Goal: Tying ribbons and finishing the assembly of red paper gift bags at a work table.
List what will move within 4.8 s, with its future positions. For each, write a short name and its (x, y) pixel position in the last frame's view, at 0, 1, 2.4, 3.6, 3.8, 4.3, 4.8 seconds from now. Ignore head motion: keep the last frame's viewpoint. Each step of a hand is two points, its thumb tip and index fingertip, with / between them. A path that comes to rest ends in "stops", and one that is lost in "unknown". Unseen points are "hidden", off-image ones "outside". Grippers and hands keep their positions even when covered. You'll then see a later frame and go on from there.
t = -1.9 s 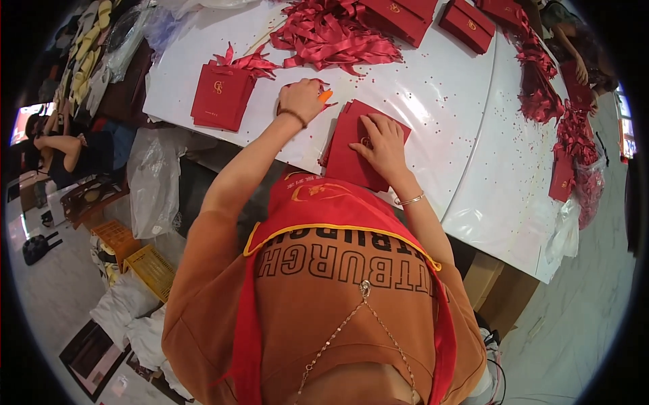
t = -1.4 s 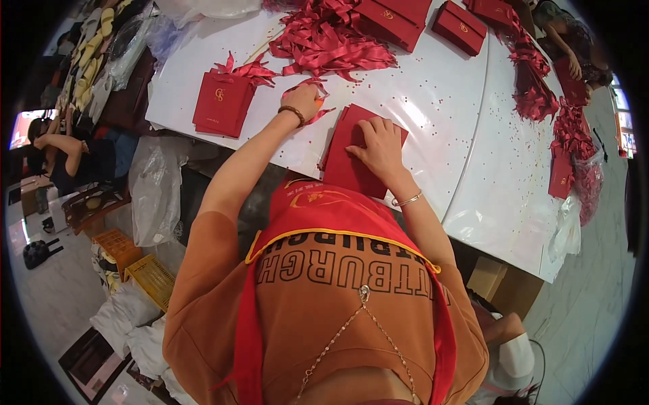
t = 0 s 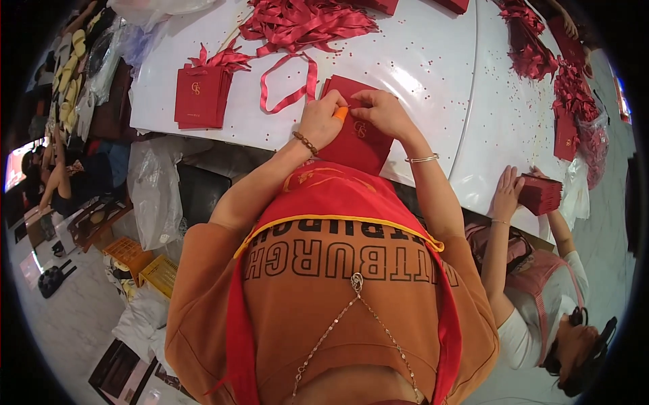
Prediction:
red satin ribbon: (310, 86) (310, 82) (325, 117) (325, 121) (331, 118) (318, 98) (316, 101)
left hand: (341, 107)/(341, 106) (341, 113)/(342, 104) (312, 65)/(296, 70) (349, 98)/(354, 98) (349, 96)/(354, 94) (352, 113)/(351, 108) (355, 115)/(356, 109)
right hand: (354, 113)/(354, 99) (349, 113)/(346, 103) (349, 117)/(356, 107) (374, 125)/(378, 112) (378, 124)/(383, 114) (365, 118)/(369, 108) (365, 120)/(367, 107)

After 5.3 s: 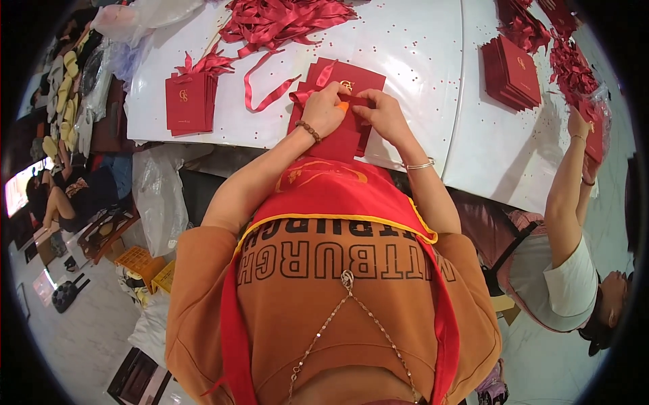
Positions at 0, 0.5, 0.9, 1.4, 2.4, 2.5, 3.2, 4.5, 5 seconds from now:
red paper gift bag: (338, 135) (328, 136) (319, 131) (316, 129) (344, 115) (344, 115) (342, 123) (339, 131) (335, 132)
red satin ribbon: (300, 97) (332, 116) (319, 117) (327, 99) (337, 69) (338, 69) (332, 69) hidden hidden
red satin ribbon: (248, 89) (248, 89) (248, 89) (248, 89) (239, 84) (240, 83) (266, 73) (291, 56) (314, 110)
left hand: (342, 106)/(344, 95) (342, 94)/(330, 88) (337, 94)/(329, 96) (327, 43)/(325, 46) (309, 74)/(295, 57) (304, 75)/(292, 59) (320, 95)/(321, 90) (317, 97)/(310, 90) (312, 100)/(312, 103)
right hand: (355, 109)/(355, 100) (350, 108)/(351, 100) (341, 106)/(344, 98) (341, 113)/(343, 104) (400, 84)/(398, 83) (391, 86)/(390, 84) (340, 97)/(341, 84) (328, 106)/(331, 90) (322, 113)/(326, 101)

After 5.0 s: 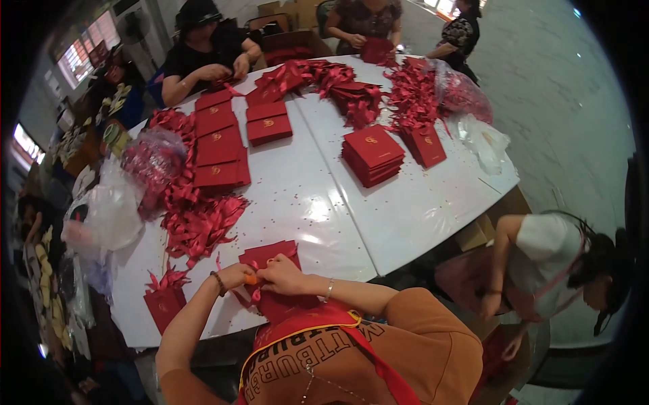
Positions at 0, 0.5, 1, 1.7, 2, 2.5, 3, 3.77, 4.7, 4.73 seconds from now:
red paper gift bag: (282, 298) (280, 291) (287, 288) (290, 290) stops
red satin ribbon: (255, 294) (257, 290) (260, 287) (272, 280) (271, 282) (268, 252) stops
left hand: (254, 283)/(255, 284) (254, 268)/(254, 264) (222, 263)/(214, 269) (266, 272)/(268, 264) (266, 272)/(268, 269) (264, 266)/(264, 260) (285, 268)/(284, 266) (284, 271)/(282, 269) (284, 269)/(281, 258) (284, 270)/(281, 258)
right hand: (265, 290)/(263, 280) (267, 287)/(266, 280) (272, 276)/(269, 267) (288, 272)/(280, 260) (286, 273)/(278, 262) (298, 265)/(299, 259) (296, 266)/(293, 258) (294, 267)/(289, 261) stops

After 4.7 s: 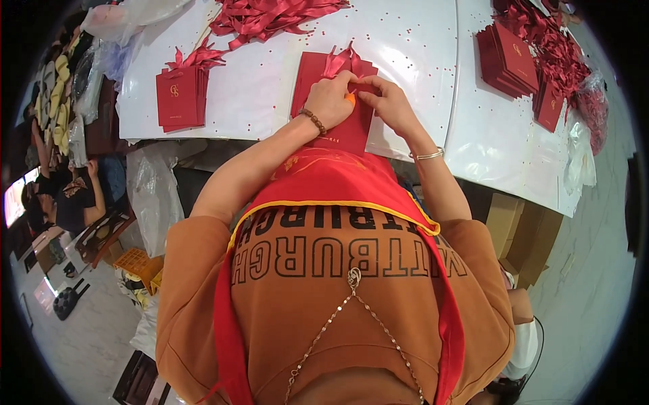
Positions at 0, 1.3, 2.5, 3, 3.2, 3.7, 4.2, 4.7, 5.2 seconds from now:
red paper gift bag: (343, 122) (320, 119) (316, 119) (311, 120) (310, 120) (303, 101) (220, 105) (189, 94) (195, 97)
red satin ribbon: (335, 64) (321, 116) (311, 115) (303, 115) (301, 117) (305, 57) (219, 55) (172, 61) (185, 62)
left hand: (348, 94)/(352, 80) (329, 84)/(324, 90) (332, 56)/(332, 59) (336, 62)/(330, 74) (337, 58)/(330, 72) (268, 38)/(276, 38) (217, 82)/(207, 66) (183, 82)/(181, 82) (190, 81)/(191, 74)
right hand: (361, 95)/(357, 85) (343, 101)/(341, 92) (341, 101)/(342, 94) (335, 100)/(334, 86) (328, 99)/(336, 68) (334, 87)/(344, 60) (284, 80)/(285, 69) (304, 85)/(302, 78) (334, 73)/(332, 67)

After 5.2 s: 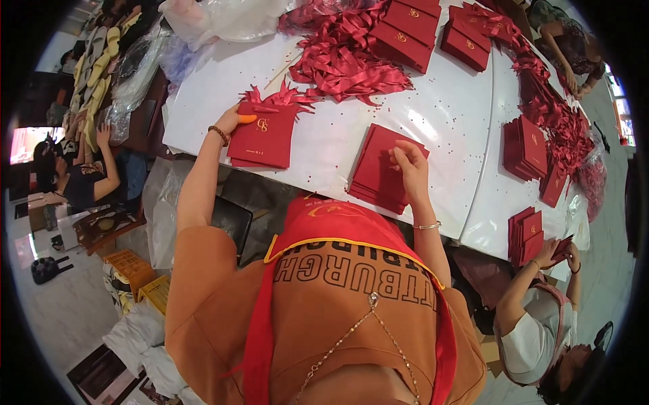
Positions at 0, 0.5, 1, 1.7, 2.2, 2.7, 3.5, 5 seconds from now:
red paper gift bag: (262, 134) (258, 117) (261, 112) stops
red paper gift bag: (385, 164) (385, 164) (385, 164) (385, 164) (386, 162) (379, 177) stops
red satin ribbon: (274, 99) (270, 80) stops
red satin ribbon: hidden hidden (352, 81) (339, 130) (324, 156) (302, 150) (307, 150) (312, 137)
left hand: (255, 114)/(255, 107) (249, 98)/(242, 84) (355, 75)/(352, 64) (334, 143)/(336, 129) (345, 121)/(342, 120) (364, 153)/(366, 149) (373, 149)/(373, 146) (369, 152)/(363, 142)
right hand: (396, 149)/(394, 143) (479, 326)/(466, 344) (475, 368)/(468, 359) (493, 364)/(485, 365) (397, 147)/(403, 132) (380, 157)/(386, 142) (382, 156)/(381, 142) (377, 158)/(377, 147)

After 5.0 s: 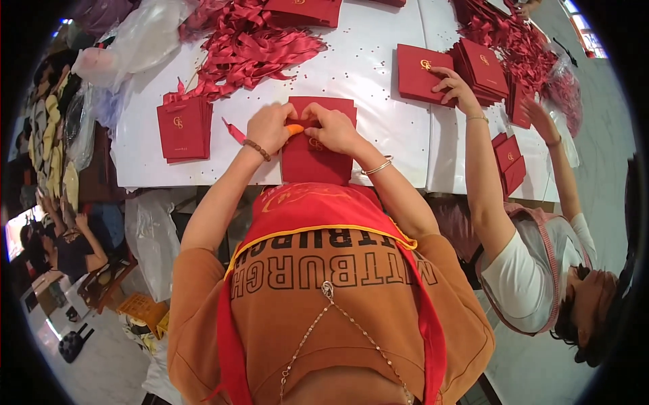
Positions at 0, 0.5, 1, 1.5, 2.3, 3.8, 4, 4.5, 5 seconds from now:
red satin ribbon: (236, 133) (273, 152) (278, 136) (279, 143) (299, 123) (280, 144) (280, 144) (275, 146) (275, 147)
left hand: (298, 127)/(290, 119) (299, 119)/(301, 123) (247, 97)/(242, 102) (237, 121)/(231, 118) (303, 110)/(310, 102) (322, 128)/(323, 125) (323, 127)/(324, 123) (317, 128)/(317, 126) (317, 128)/(317, 122)
right hand: (307, 131)/(305, 119) (306, 134)/(306, 123) (313, 126)/(316, 113) (312, 127)/(316, 113) (337, 129)/(342, 119) (329, 134)/(335, 121) (330, 131)/(333, 118) (328, 133)/(327, 119) (327, 135)/(323, 121)

